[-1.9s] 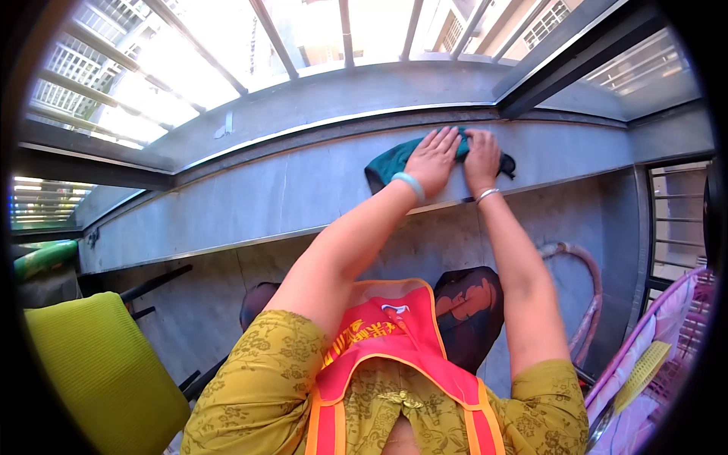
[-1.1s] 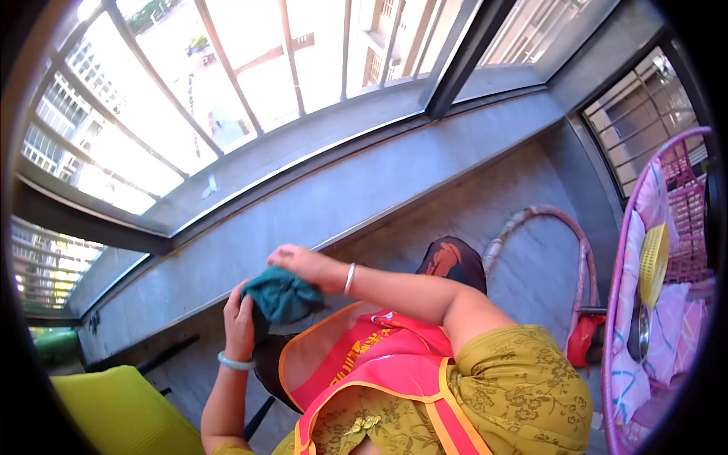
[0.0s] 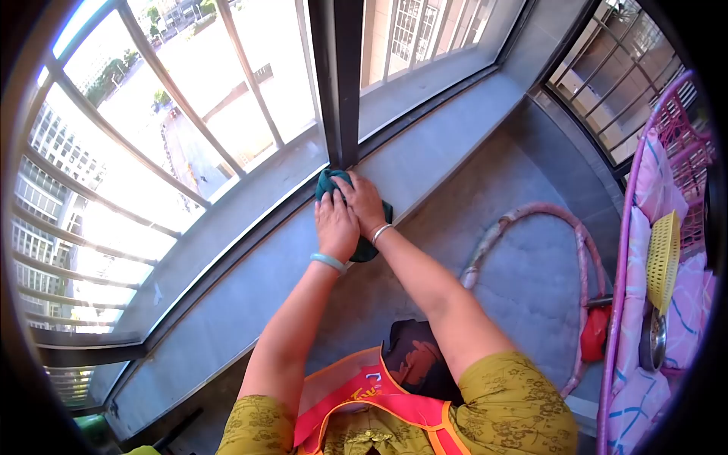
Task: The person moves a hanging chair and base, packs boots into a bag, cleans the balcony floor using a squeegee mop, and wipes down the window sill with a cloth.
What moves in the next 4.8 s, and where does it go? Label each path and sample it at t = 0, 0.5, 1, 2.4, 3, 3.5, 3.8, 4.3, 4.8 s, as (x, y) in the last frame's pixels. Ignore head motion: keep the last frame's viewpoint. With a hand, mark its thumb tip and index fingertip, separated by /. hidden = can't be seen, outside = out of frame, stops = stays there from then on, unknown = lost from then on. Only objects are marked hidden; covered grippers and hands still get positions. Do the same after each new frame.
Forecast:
teal and gray cleaning cloth: (353, 213) (445, 149) (372, 206) (182, 345) (151, 375) (143, 382) (136, 397) (145, 414) (177, 406)
left hand: (351, 212)/(335, 194) (345, 277)/(336, 250) (350, 279)/(333, 249) (203, 351)/(173, 340) (166, 380)/(146, 373) (155, 383)/(138, 380) (140, 392)/(127, 392) (148, 405)/(139, 411) (198, 418)/(175, 406)
right hand: (342, 197)/(338, 178) (439, 129)/(446, 114) (349, 197)/(353, 171) (198, 353)/(180, 339) (167, 384)/(150, 372) (155, 388)/(140, 378) (142, 398)/(128, 391) (152, 415)/(140, 410) (189, 403)/(173, 398)

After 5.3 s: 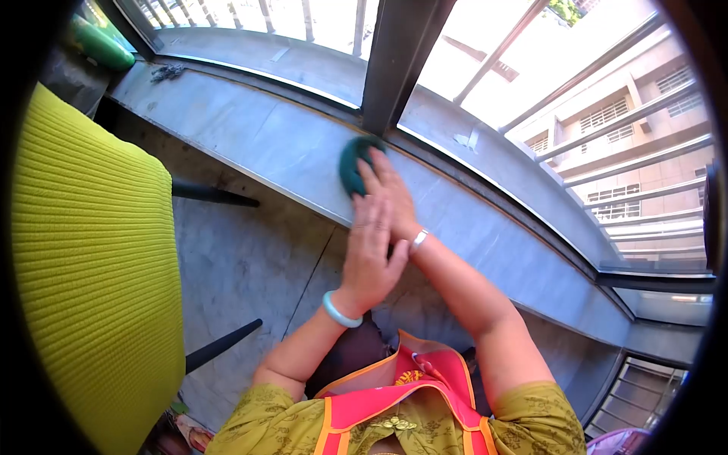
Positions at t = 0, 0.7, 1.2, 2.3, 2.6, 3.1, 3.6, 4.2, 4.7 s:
teal and gray cleaning cloth: (362, 173) (447, 294) (465, 230) (263, 180) (404, 253) (415, 188) (427, 208) (428, 201) (430, 233)
left hand: (402, 241)/(388, 201) (443, 277)/(447, 245) (484, 248)/(492, 216) (285, 185)/(274, 160) (420, 268)/(423, 248) (422, 182)/(425, 176) (437, 205)/(437, 202) (436, 198)/(435, 195) (438, 231)/(438, 227)
right hand: (359, 197)/(364, 162) (451, 269)/(438, 256) (488, 242)/(494, 218) (282, 180)/(278, 156) (431, 270)/(429, 244) (432, 187)/(429, 174) (446, 207)/(445, 195) (444, 197)/(444, 189) (451, 228)/(448, 219)

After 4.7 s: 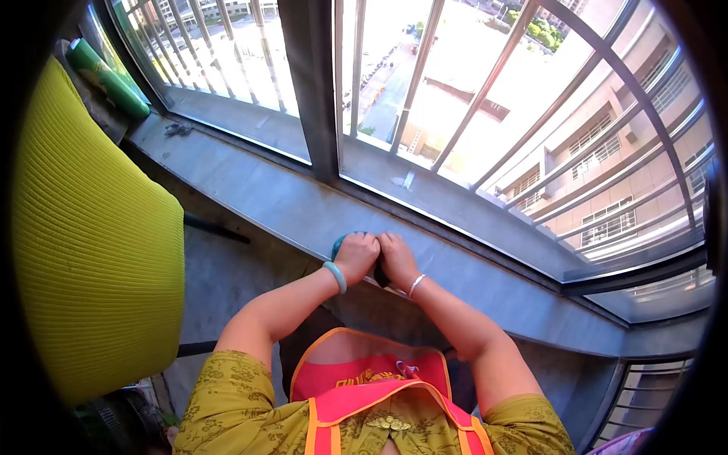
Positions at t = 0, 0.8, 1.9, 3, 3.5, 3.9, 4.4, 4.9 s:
teal and gray cleaning cloth: (364, 254) (362, 259) (370, 270) (250, 173) (311, 232) (454, 300) (511, 327) (514, 307)
left hand: (370, 252)/(370, 249) (344, 266)/(351, 257) (367, 281)/(373, 267) (249, 172)/(249, 162) (303, 240)/(304, 224) (444, 313)/(459, 296) (496, 326)/(511, 318) (507, 307)/(519, 297)
right hand: (381, 249)/(378, 243) (393, 257)/(384, 241) (390, 290)/(382, 268) (255, 178)/(255, 163) (317, 253)/(315, 233) (460, 318)/(465, 302) (517, 336)/(521, 328) (513, 318)/(523, 305)

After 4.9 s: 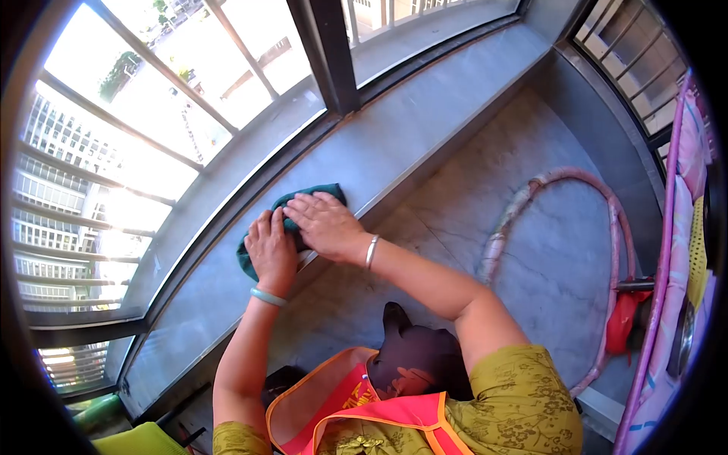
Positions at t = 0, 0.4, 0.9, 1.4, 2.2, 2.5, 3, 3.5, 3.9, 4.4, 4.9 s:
teal and gray cleaning cloth: (289, 223) (409, 159) (433, 123) (405, 163) (333, 339) (343, 344) (331, 349) (317, 343) (298, 351) (214, 398) hidden
left hand: (287, 232)/(279, 209) (408, 162)/(410, 139) (452, 124)/(451, 106) (415, 172)/(418, 152) (331, 342)/(326, 337) (339, 346)/(336, 336) (328, 332)/(326, 331) (293, 326)/(296, 323) (272, 419)/(261, 401) outside/(288, 440) outside
right hand: (304, 230)/(291, 207) (426, 162)/(423, 141) (466, 117)/(462, 102) (434, 159)/(430, 141) (341, 331)/(341, 324) (350, 335)/(351, 327) (334, 363)/(329, 340) (319, 340)/(317, 330) (304, 352)/(298, 341) (216, 400)/(212, 385) unknown

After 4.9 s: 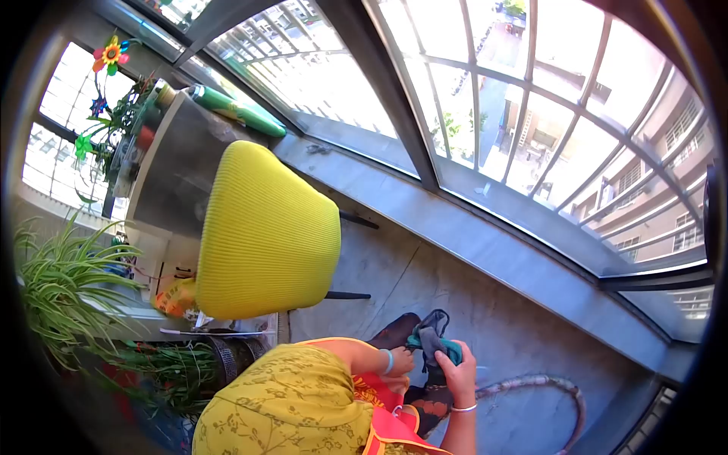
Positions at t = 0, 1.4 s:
teal and gray cleaning cloth: (435, 345) (182, 373)
left hand: (404, 372)/(406, 366) (252, 391)/(256, 393)
right hand: (436, 353)/(445, 345) (176, 373)/(183, 362)

